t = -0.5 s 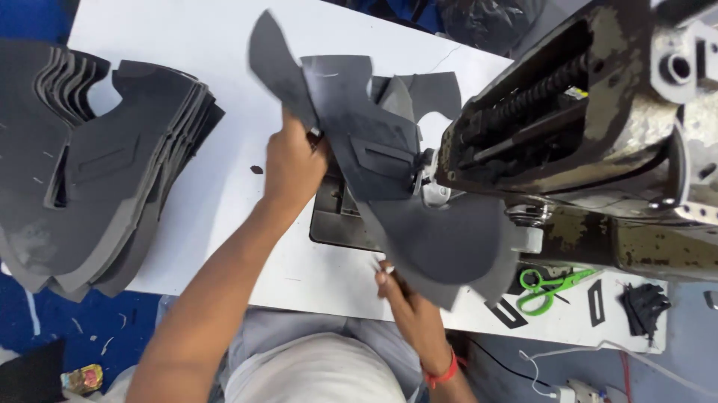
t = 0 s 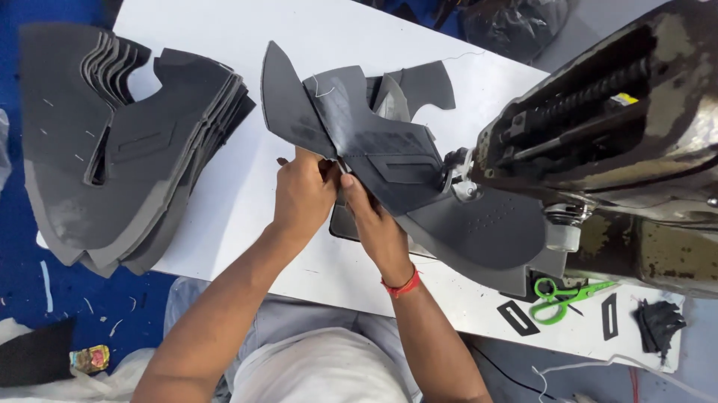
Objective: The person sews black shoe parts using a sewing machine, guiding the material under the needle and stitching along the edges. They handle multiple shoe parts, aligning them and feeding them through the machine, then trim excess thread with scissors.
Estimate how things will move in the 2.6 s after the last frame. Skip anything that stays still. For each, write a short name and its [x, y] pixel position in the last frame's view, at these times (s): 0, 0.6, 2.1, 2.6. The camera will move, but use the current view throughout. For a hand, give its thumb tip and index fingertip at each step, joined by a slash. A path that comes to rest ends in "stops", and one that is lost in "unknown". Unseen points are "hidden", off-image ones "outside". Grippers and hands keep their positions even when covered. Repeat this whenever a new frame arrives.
black shoe upper piece: [421, 188] [422, 192] [417, 204] [426, 181]
black shoe upper piece: [292, 103] [361, 57] stops
green thread snips: [344, 170] [362, 229] [482, 243] [492, 224]
left hand: [336, 164]/[323, 148] [302, 119]/[253, 69] [443, 208]/[442, 159] [445, 187]/[448, 125]
right hand: [350, 179]/[346, 191] [342, 226]/[352, 213] [455, 233]/[472, 204] [471, 203]/[470, 209]

